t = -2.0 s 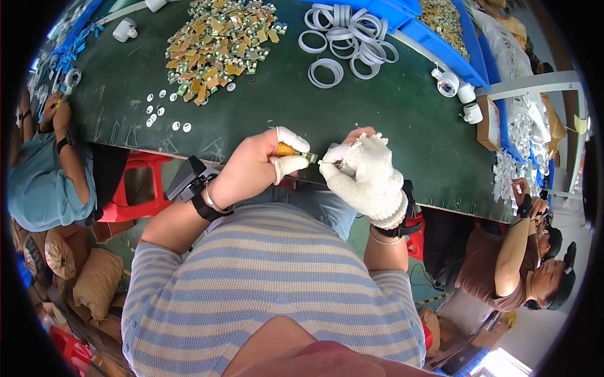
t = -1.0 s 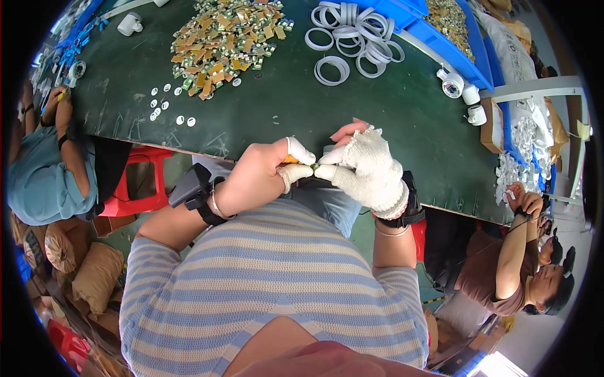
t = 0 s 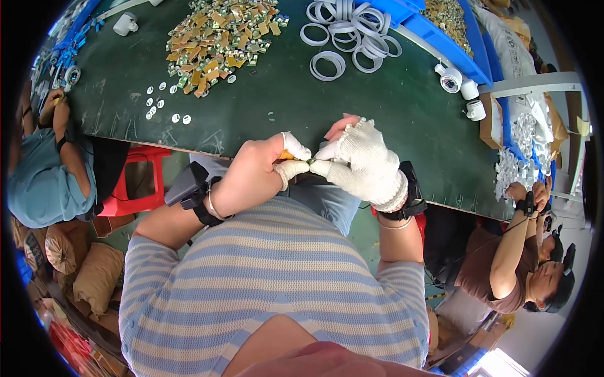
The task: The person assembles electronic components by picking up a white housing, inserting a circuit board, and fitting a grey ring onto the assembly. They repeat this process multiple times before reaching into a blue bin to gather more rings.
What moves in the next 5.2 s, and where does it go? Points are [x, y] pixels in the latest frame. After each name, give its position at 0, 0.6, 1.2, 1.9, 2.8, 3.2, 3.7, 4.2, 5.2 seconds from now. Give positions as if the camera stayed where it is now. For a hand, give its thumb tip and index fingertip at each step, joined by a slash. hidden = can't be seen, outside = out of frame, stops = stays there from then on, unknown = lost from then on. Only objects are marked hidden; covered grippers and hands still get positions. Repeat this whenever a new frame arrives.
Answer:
white housing with grey ring: [325, 151] [133, 59] [70, 67] stops
white cylindrical housing: [476, 110] [476, 110] [443, 105] [391, 101] [271, 115] [303, 127] [303, 132] [309, 147] [369, 125]
white cylindrical housing: [451, 80] [451, 80] [443, 85] [412, 70] stops
grey plastic ring: [328, 65] [328, 65] [328, 65] [328, 65] [328, 109] [315, 153] [312, 153] [317, 159] [372, 122]
left hand: [301, 167]/[302, 156] [127, 66]/[122, 55] [234, 117]/[227, 93] [270, 136]/[271, 103] [274, 118]/[273, 85] [301, 178]/[296, 94] [303, 183]/[295, 99] [312, 188]/[317, 126] [259, 84]/[275, 77]
right hand: [318, 169]/[324, 162] [393, 114]/[403, 97] [439, 64]/[448, 61] [378, 115]/[404, 99] [342, 137]/[340, 130] [338, 163]/[337, 146] [338, 162]/[336, 143] [310, 164]/[329, 118] [379, 132]/[384, 121]

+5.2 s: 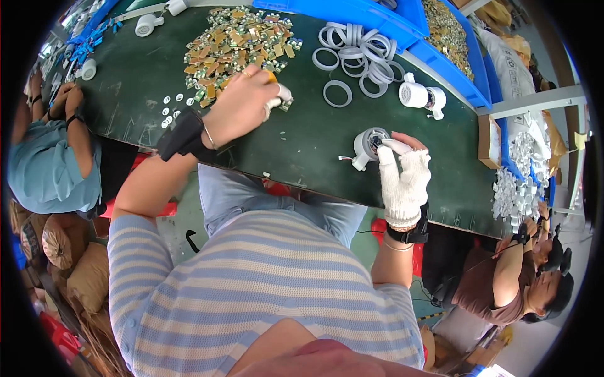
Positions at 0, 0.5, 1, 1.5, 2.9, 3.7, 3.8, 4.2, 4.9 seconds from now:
white cylindrical housing: [372, 146] [369, 144] [344, 151] [331, 176] [331, 183] [334, 166] [320, 167] [156, 48] [153, 34]
white cylindrical housing: [412, 94] [412, 94] [412, 94] [412, 94] [412, 94] [412, 94] [412, 94] [414, 95] [277, 130]
grey plastic ring: [375, 143] [372, 139] [351, 140] hidden hidden hidden hidden [153, 45] [150, 31]
small circuit board: hidden hidden [302, 122] [314, 165] [322, 173] [322, 170] [309, 156] [252, 100] [177, 32]
left hand: [271, 103]/[286, 97] [274, 109]/[280, 103] [298, 132]/[299, 119] [311, 173]/[317, 157] [312, 179]/[319, 170] [312, 175]/[315, 164] [288, 155]/[288, 142] [177, 69]/[168, 52] [291, 157]/[278, 97]
right hand: [381, 153]/[386, 142] [351, 165]/[351, 155] [352, 161]/[355, 155] [329, 174]/[331, 170] [327, 184]/[332, 176] [326, 178]/[331, 166] [326, 175]/[333, 150] [406, 96]/[423, 88] [332, 114]/[337, 103]

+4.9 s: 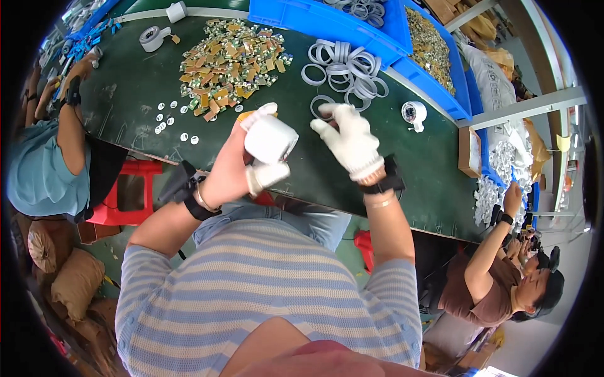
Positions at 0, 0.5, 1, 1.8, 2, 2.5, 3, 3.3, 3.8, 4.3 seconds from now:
white cylindrical housing: [270, 139] [251, 139] [251, 141] [258, 171] [262, 194] [280, 189] [278, 179] [286, 178] [295, 155] [292, 157]
grey plastic ring: [323, 107] [317, 139] [317, 139] [304, 159] [296, 190] [307, 177] [306, 166] [316, 159] [298, 174] [299, 176]
left hand: [281, 166]/[271, 109] [251, 150]/[248, 116] [251, 161]/[241, 116] [253, 193]/[271, 147] [244, 208]/[292, 178] [263, 205]/[295, 177] [264, 198]/[294, 171] [274, 199]/[299, 164] [290, 197]/[285, 130] [294, 204]/[284, 129]
right hand: [319, 126]/[324, 116] [343, 159]/[341, 144] [364, 177]/[369, 173] [312, 180]/[310, 171] [312, 204]/[310, 198] [313, 204]/[314, 190] [340, 186]/[336, 170] [317, 187]/[319, 173] stops

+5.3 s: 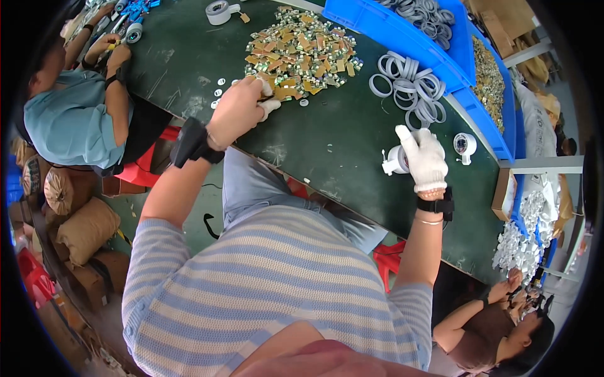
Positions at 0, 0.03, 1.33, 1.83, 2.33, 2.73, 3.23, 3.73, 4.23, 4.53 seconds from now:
white cylindrical housing: [397, 160] [397, 157] [368, 180] [365, 179] [364, 178] [363, 178] [298, 109] [244, 59] [201, 0] [201, 0]
grey plastic ring: [404, 158] [404, 156] hidden [366, 170] [365, 170] [364, 170] [302, 102] [250, 54] [197, 3] [197, 3]
left hand: [276, 107]/[268, 99] [276, 106]/[268, 99] [354, 166]/[360, 151] [354, 176]/[358, 166] [354, 179]/[358, 167] [353, 179]/[357, 167] [347, 181]/[353, 173] [243, 56]/[236, 42] [249, 184]/[254, 172] [253, 171]/[252, 166]
right hand: [400, 138]/[414, 143] [401, 132]/[415, 133] [372, 175]/[374, 172] [369, 181]/[373, 176] [368, 186]/[372, 179] [367, 186]/[371, 178] [358, 185]/[365, 179] [393, 187]/[403, 174] [427, 196]/[431, 196] [428, 193]/[432, 194]

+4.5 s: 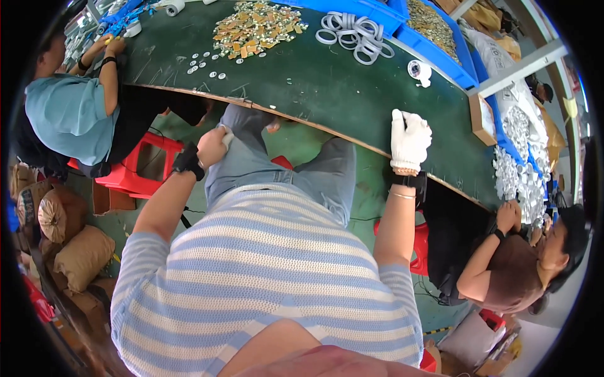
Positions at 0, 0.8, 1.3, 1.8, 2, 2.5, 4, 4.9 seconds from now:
white cylindrical housing: [419, 71] [419, 71] [419, 71] [418, 71] [384, 69] [281, 62] [310, 72] [310, 82]
grey plastic ring: [327, 37] [327, 37] [327, 37] [327, 37] [327, 37] [328, 37] [321, 76] [313, 84]
left hand: [230, 138]/[229, 135] [336, 174]/[336, 166] [331, 168]/[339, 158] [244, 64]/[248, 52] [280, 81]/[284, 51] [270, 50]/[282, 46] [301, 73]/[307, 58] [306, 106]/[307, 65]
right hand: [397, 112]/[402, 116] [397, 111]/[402, 118] [400, 114]/[405, 119] [420, 67]/[436, 71] [387, 62]/[387, 62] [323, 45]/[328, 35] [337, 90]/[340, 83] [328, 93]/[331, 86]

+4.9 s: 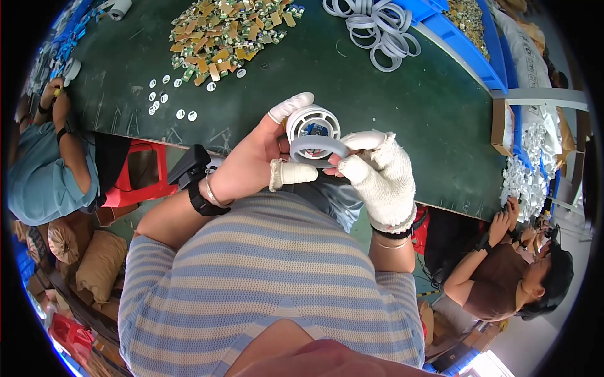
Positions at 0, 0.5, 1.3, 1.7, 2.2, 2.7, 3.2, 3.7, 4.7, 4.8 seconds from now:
white cylindrical housing: [312, 129] [329, 157] [394, 119] [395, 119] [394, 111] [391, 112] [402, 117] [403, 114] [353, 143] [352, 144]
grey plastic ring: [318, 151] [326, 155] [394, 114] [395, 115] [394, 107] [392, 106] [402, 112] [402, 108] [345, 129] [344, 129]
pile of small circuit boards: [229, 35] [229, 35] [247, 39] [244, 49] [245, 53] [233, 37] [238, 39] [248, 47] stops
left hand: [310, 181]/[307, 98] [326, 191]/[346, 134] [279, 30]/[289, 4] outside [281, 6]/outside [303, 98]/[323, 58] [292, 100]/[308, 95] [294, 110]/[312, 99] [318, 144]/[324, 128] [317, 145]/[323, 129]
right hand: [338, 165]/[342, 142] [308, 158]/[327, 125] [382, 112]/[398, 98] [377, 115]/[396, 100] [377, 108]/[394, 94] [376, 105]/[394, 92] [386, 127]/[398, 119] [375, 125]/[382, 118] [349, 148]/[356, 142] [348, 149]/[354, 143]

